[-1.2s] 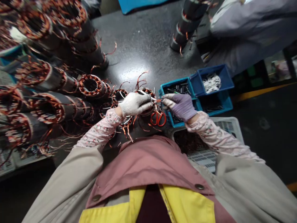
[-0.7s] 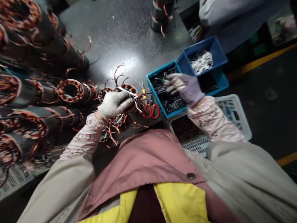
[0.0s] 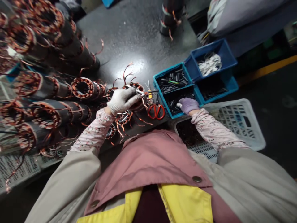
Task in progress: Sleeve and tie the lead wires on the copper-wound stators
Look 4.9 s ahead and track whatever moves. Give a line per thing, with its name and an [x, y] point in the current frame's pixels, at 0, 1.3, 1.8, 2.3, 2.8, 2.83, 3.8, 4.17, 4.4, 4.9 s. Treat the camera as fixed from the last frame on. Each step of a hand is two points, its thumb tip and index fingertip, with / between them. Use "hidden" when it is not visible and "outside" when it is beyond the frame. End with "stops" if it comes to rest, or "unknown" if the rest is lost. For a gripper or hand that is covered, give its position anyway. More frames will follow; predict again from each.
black insulating sleeve: [152, 91] [151, 93] [149, 94] [153, 93] [153, 94] [154, 94] [150, 94] stops
right hand: [179, 105]/[181, 105] [143, 95]/[143, 96] [179, 106]/[181, 106] unknown

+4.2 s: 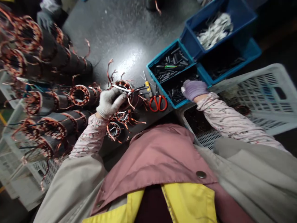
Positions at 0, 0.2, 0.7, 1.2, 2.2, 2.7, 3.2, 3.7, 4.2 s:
black insulating sleeve: hidden [156, 108] [152, 104] [149, 101] [145, 101] [144, 100] [143, 99] [142, 98] [139, 96]
left hand: [126, 95]/[125, 95] [125, 96]/[124, 98] [125, 98]/[124, 99] [125, 99]/[123, 101] [125, 99]/[122, 102] [125, 99]/[123, 102] [125, 99]/[123, 101] [125, 100]/[123, 101] [118, 87]/[119, 92]
right hand: [182, 90]/[182, 91] [159, 103]/[157, 103] unknown

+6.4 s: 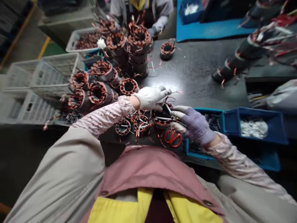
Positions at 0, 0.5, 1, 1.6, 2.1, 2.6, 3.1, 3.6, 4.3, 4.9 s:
copper-wound stator with sleeved leads: [162, 114] [162, 116] [159, 115] [166, 116] [153, 112] [166, 117] [163, 112] [163, 87] [162, 96] [162, 96]
left hand: [161, 107]/[169, 96] [176, 105]/[173, 107] [161, 101]/[159, 104] [157, 120]/[160, 116] unknown
right hand: [171, 123]/[169, 113] [163, 126]/[162, 115] [156, 118]/[157, 118] [162, 123]/[164, 112] [154, 119]/[156, 114] [159, 127]/[160, 124] [165, 84]/[157, 90] [164, 118]/[164, 112] [165, 114]/[166, 112] [166, 114]/[168, 113]

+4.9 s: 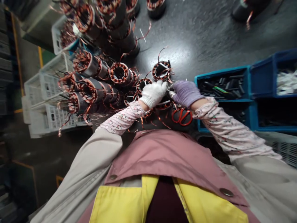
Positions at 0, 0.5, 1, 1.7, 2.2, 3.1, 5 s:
left hand: [167, 92]/[164, 87] [162, 95]/[158, 88] [153, 84]/[149, 80] [158, 91]/[160, 78] [180, 94]/[176, 98] [138, 89]/[141, 99] [167, 105]/[166, 110]

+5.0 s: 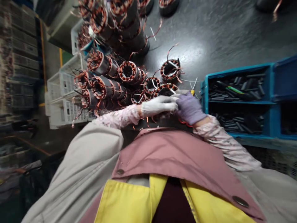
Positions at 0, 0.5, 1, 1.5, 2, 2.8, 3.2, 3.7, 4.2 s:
copper-wound stator with sleeved leads: [166, 98] [167, 94] [192, 59] [189, 69] stops
copper-wound stator with sleeved leads: hidden hidden [168, 97] [166, 98] [169, 99] [166, 101] [166, 102] [165, 100] [165, 99]
left hand: [172, 104]/[171, 109] [167, 113]/[167, 110] [200, 72]/[198, 71] [162, 67]/[164, 74] [167, 91]/[173, 85] [165, 94]/[166, 91] [174, 98]/[168, 102] [160, 103]/[162, 103] unknown
right hand: [172, 107]/[168, 101] [168, 68]/[164, 73] [179, 101]/[177, 99] [171, 89]/[171, 91] [181, 89]/[180, 87] [170, 97]/[173, 97] [169, 105]/[173, 96] [167, 106]/[169, 102] [169, 104]/[168, 103]

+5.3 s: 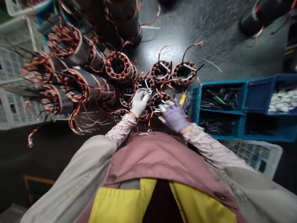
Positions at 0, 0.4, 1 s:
copper-wound stator with sleeved leads: [161, 104] [177, 95] [173, 93]
left hand: [148, 95]/[150, 98] [159, 118]/[158, 116] [154, 122]/[152, 120]
right hand: [162, 113]/[160, 105] [170, 101]/[173, 97] [167, 104]/[170, 101]

